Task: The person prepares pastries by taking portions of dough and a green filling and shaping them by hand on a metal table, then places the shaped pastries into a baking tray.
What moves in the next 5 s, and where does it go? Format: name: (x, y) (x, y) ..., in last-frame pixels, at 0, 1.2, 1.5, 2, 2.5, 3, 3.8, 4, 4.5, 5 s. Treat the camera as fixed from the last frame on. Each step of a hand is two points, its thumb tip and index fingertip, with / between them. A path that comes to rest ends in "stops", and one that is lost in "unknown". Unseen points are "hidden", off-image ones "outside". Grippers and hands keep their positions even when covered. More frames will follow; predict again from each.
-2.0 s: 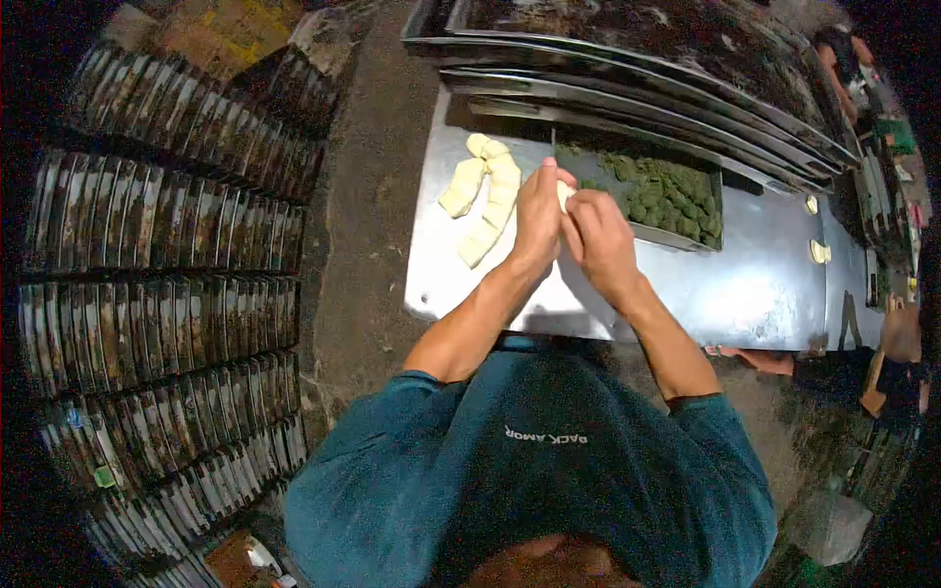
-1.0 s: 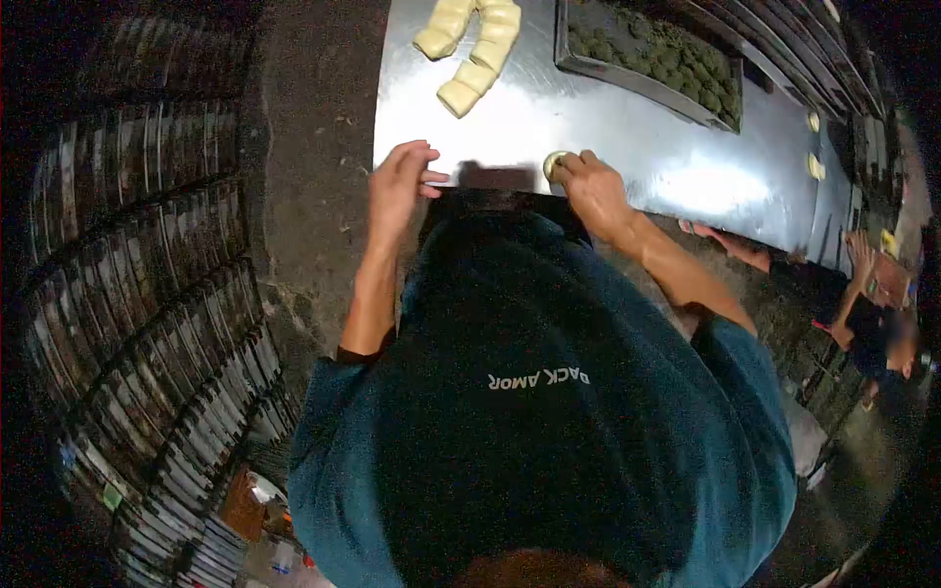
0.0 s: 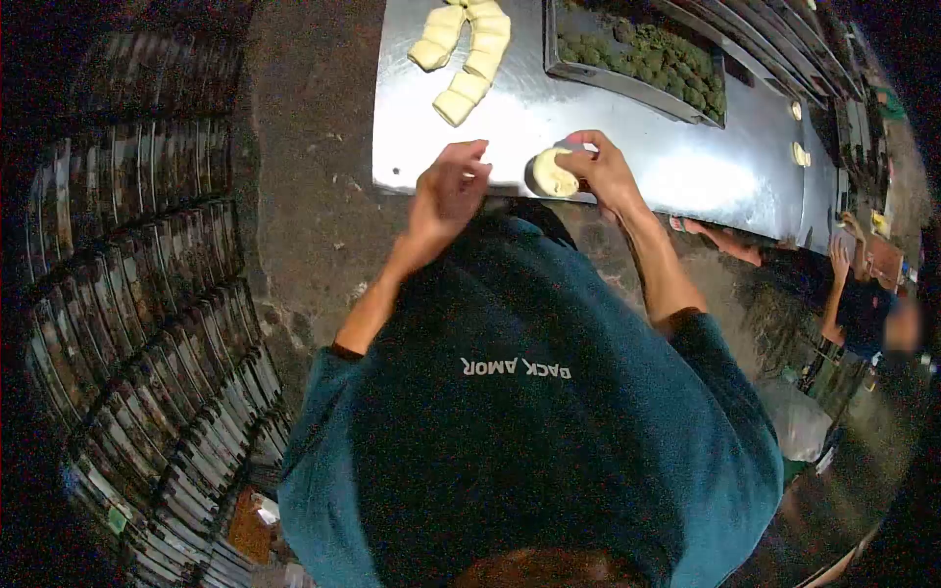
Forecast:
pale dough piece: (554, 172) (546, 172) (645, 126) (775, 80) (846, 67) (831, 51) stops
pale dough piece: (453, 106) (453, 106) (453, 106) (453, 106) (444, 99) (412, 124) (309, 247) (330, 241) (357, 192) (399, 100)
left hand: (487, 169)/(484, 145) (325, 187)/(332, 200) (310, 248)/(308, 257) (415, 131)/(404, 129) (472, 89)/(451, 82) (416, 110)/(408, 101) (292, 238)/(292, 234) (310, 229)/(309, 225) (344, 174)/(341, 167) (368, 90)/(385, 88)
right hand: (563, 159)/(568, 143) (581, 120)/(578, 99) (491, 117)/(497, 83) (510, 152)/(516, 128) (845, 71)/(846, 64) unknown

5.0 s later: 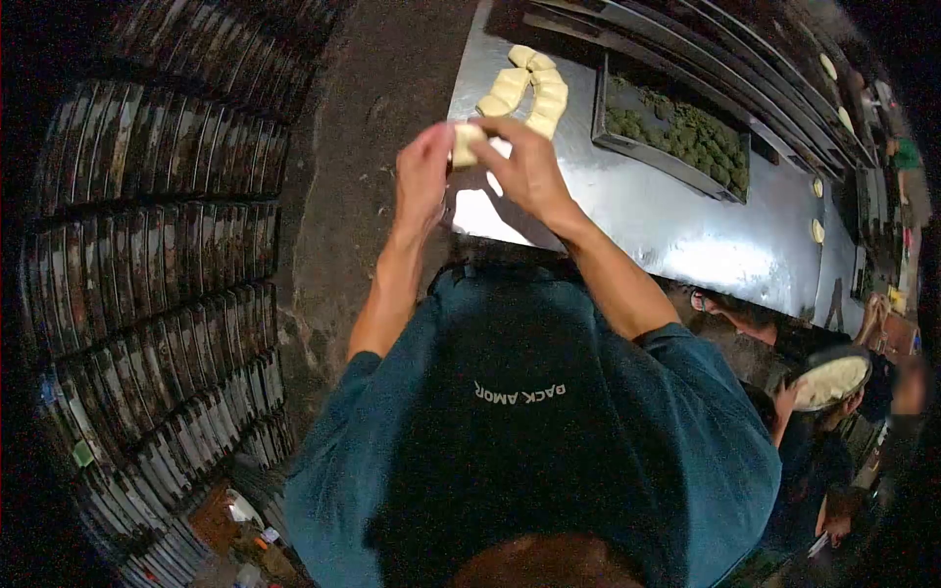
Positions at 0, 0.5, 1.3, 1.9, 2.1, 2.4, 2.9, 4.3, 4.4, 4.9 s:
pale dough piece: (468, 144) (558, 70) (541, 119) (614, 107) (601, 114) (596, 108) (520, 105) hidden hidden hidden
left hand: (446, 129)/(459, 131) (533, 16)/(535, 51) (544, 108)/(547, 101) (612, 90)/(620, 95) (610, 107)/(611, 97) (591, 128)/(580, 90) (494, 54)/(542, 83) (370, 215)/(377, 215) (388, 207)/(393, 207) (544, 167)/(533, 160)
right hand: (481, 140)/(480, 122) (593, 17)/(570, 52) (661, 108)/(674, 104) (646, 103)/(645, 88) (620, 102)/(614, 96) (611, 136)/(607, 100) (531, 133)/(536, 104) (559, 201)/(568, 168) (560, 199)/(570, 166) (588, 237)/(595, 218)

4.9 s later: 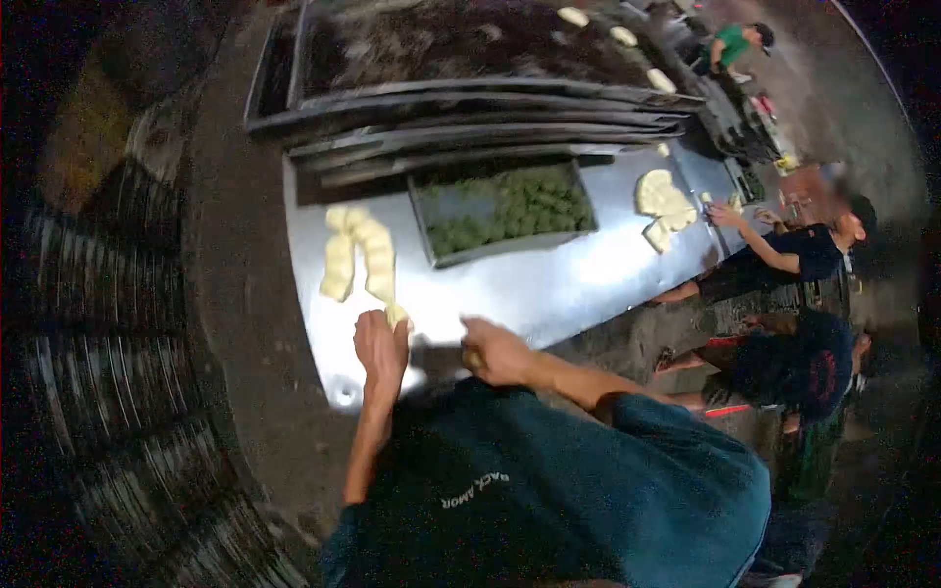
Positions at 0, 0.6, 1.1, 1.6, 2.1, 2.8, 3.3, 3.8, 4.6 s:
pale dough piece: hidden (649, 57) (628, 73) stops
pale dough piece: (398, 316) (409, 346) (471, 224) (387, 315) (402, 280) (474, 226) (424, 312) (342, 360) (466, 352)
left hand: (400, 322)/(388, 321) (399, 354)/(391, 344) (434, 209)/(436, 207) (375, 309)/(382, 297) (394, 274)/(398, 267) (470, 224)/(466, 212) (399, 290)/(416, 270) (300, 319)/(350, 314) (358, 380)/(366, 370)
right hand: (469, 358)/(467, 338) (649, 69)/(649, 67) (469, 215)/(466, 205) (395, 336)/(394, 316) (481, 221)/(472, 200) (487, 220)/(485, 210) (443, 308)/(436, 276) (367, 351)/(368, 337) (487, 361)/(475, 354)

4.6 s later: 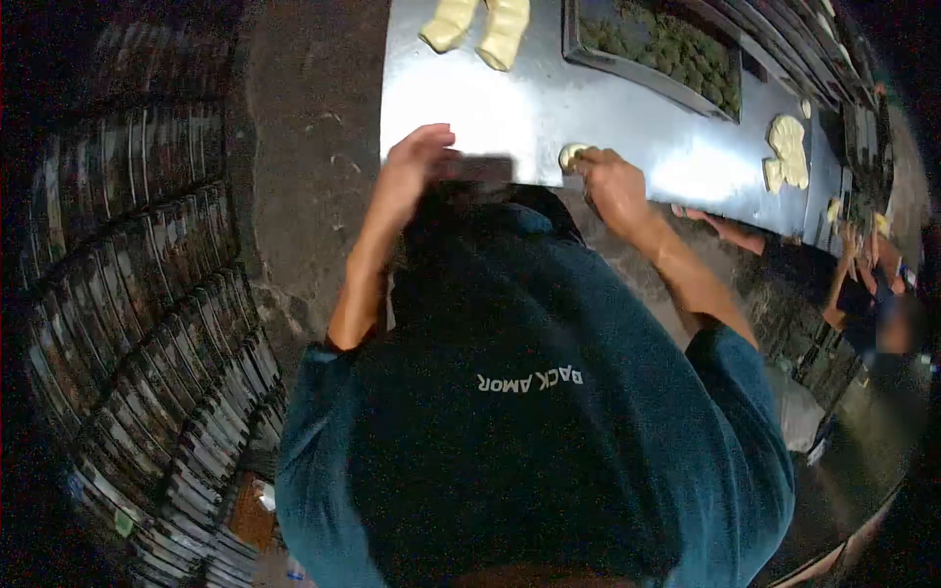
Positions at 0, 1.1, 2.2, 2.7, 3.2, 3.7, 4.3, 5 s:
pale dough piece: (573, 157) (621, 150) outside stops
pale dough piece: (497, 53) (516, 59) (607, 46) (486, 70) (594, 33) (528, 42) (583, 34) (666, 35)
left hand: (436, 136)/(449, 131) (527, 76)/(513, 74) outside/(587, 15) (491, 65)/(491, 60) (596, 23)/(600, 24) (528, 25)/(535, 26) (581, 20)/(593, 21) (662, 6)/outside
right hand: (591, 179)/(580, 165) (637, 145)/(643, 129) outside/(622, 12) (632, 63)/(622, 39) (658, 33)/(656, 21) (604, 44)/(605, 29) (622, 21)/(618, 5) (694, 49)/(691, 30)

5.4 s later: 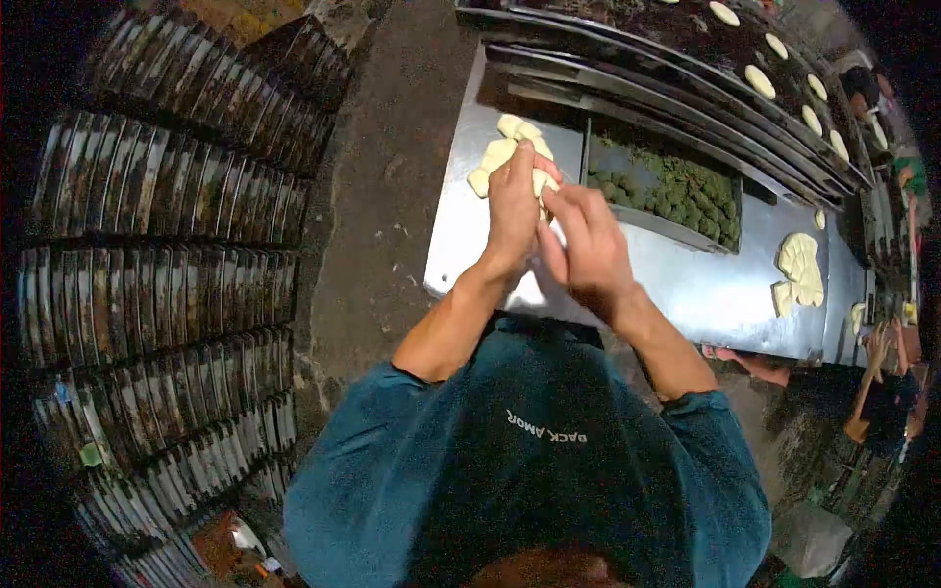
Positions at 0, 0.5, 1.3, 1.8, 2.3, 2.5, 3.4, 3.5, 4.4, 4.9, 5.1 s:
pale dough piece: (544, 185) (523, 256) hidden hidden (719, 84) (684, 43) stops
pale dough piece: (481, 181) (481, 181) (481, 181) (483, 181) (500, 262) (520, 238) (534, 211) (501, 220) (615, 193) (580, 211) (514, 223)
green filling ball: hidden hidden hidden hidden hidden hidden hidden hidden (619, 196) (583, 219) hidden
left hand: (525, 144)/(556, 176) (499, 191)/(534, 208) (373, 284)/(380, 280) (478, 180)/(463, 179) (500, 247)/(500, 248) (518, 225)/(518, 216) (504, 211)/(517, 211) (505, 224)/(513, 224) (617, 187)/(622, 186) (564, 225)/(563, 189) (498, 194)/(521, 199)
right hand: (554, 216)/(554, 197) (515, 259)/(506, 233) (527, 260)/(528, 229) (547, 281)/(552, 251) (734, 99)/(740, 75) (707, 49)/(706, 44) (544, 217)/(543, 223) (515, 255)/(517, 247) (635, 182)/(632, 171) (593, 234)/(592, 202) (535, 229)/(534, 197)

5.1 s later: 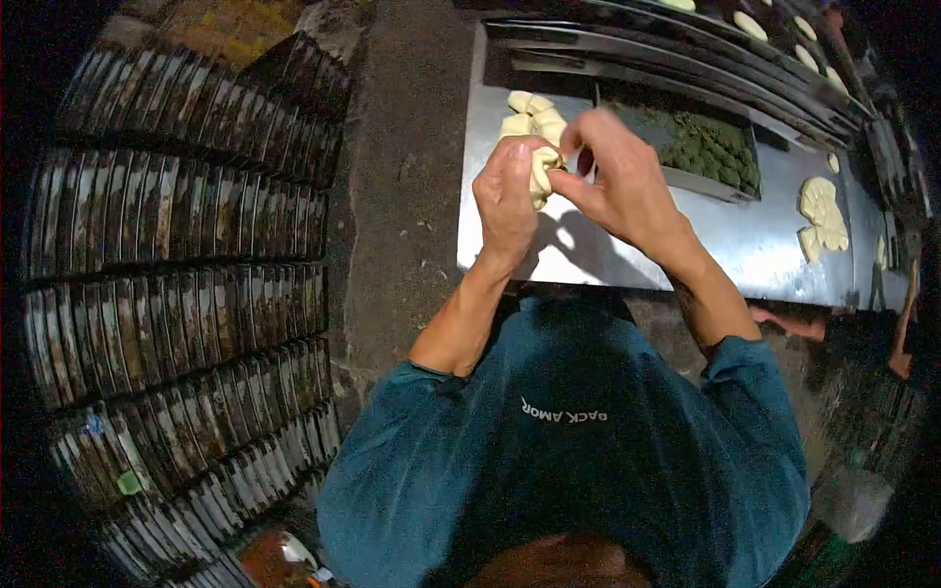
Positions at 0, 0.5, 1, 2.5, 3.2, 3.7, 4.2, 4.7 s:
pale dough piece: (676, 3) (676, 3) (676, 3) (676, 3) (676, 3) (676, 3) outside outside
pale dough piece: (543, 173) (496, 179) (574, 246) (592, 256) (612, 119) outside outside outside
pale dough piece: (513, 131) (513, 131) (513, 131) (509, 208) (491, 229) (504, 244) (497, 255) (506, 239)
left hand: (523, 146)/(546, 151) (465, 152)/(506, 160) (556, 226)/(565, 237) (506, 204)/(495, 206) (490, 221)/(489, 213) (503, 227)/(491, 218) (493, 242)/(486, 233) (500, 224)/(498, 219)
right hand: (564, 175)/(559, 144) (512, 185)/(511, 164) (585, 263)/(574, 248) (629, 208)/(616, 195) (621, 113)/(617, 94) outside outside outside

